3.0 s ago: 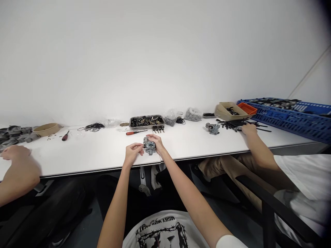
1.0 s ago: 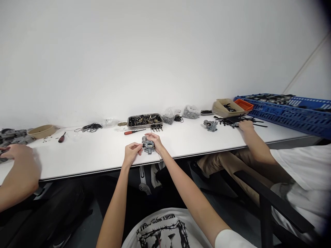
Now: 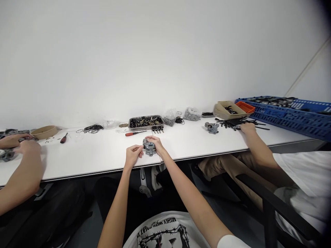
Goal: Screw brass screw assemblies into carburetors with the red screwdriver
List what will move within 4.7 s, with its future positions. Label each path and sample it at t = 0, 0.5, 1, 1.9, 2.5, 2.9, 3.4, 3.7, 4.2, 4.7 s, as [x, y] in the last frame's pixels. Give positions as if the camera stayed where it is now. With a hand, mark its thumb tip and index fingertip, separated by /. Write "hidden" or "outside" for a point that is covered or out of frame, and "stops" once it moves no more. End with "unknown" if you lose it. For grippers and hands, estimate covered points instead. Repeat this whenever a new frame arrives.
red-handled screwdriver: [134, 134] [134, 134] [134, 134] [134, 134] [134, 134] [133, 130] [112, 126] [113, 126] stops
left hand: [144, 146]/[144, 148] [143, 146]/[144, 148] [143, 147]/[143, 144] [136, 145]/[138, 142] [133, 132]/[131, 131] [133, 128]/[131, 129] [112, 122]/[111, 124] [113, 122]/[112, 125] stops
right hand: [148, 140]/[146, 138] [148, 140]/[146, 139] [147, 139]/[145, 137] [149, 133]/[148, 134] [156, 113]/[154, 113] [154, 111]/[153, 112] [151, 124]/[149, 125] [150, 120]/[149, 122] [148, 123]/[145, 124] [148, 122]/[145, 122]

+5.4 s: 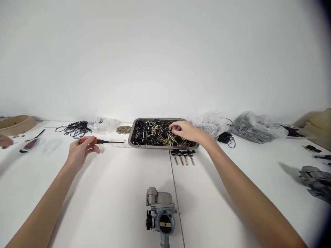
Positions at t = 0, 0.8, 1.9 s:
red-handled screwdriver: [99, 141] [98, 141] [122, 154]
left hand: [96, 137]/[94, 142] [94, 136]/[93, 141] [119, 146]/[119, 150]
right hand: [172, 132]/[168, 129] [185, 131]/[182, 130] [171, 144]/[169, 144]

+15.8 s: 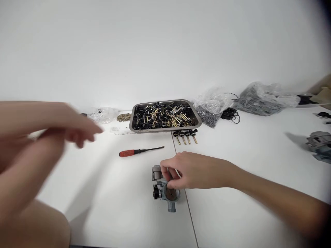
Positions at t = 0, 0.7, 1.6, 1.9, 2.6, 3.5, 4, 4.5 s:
right hand: [172, 187]/[173, 183] [171, 186]/[171, 183] [164, 145]/[164, 147] [164, 145]/[164, 148] [161, 138]/[163, 141] stops

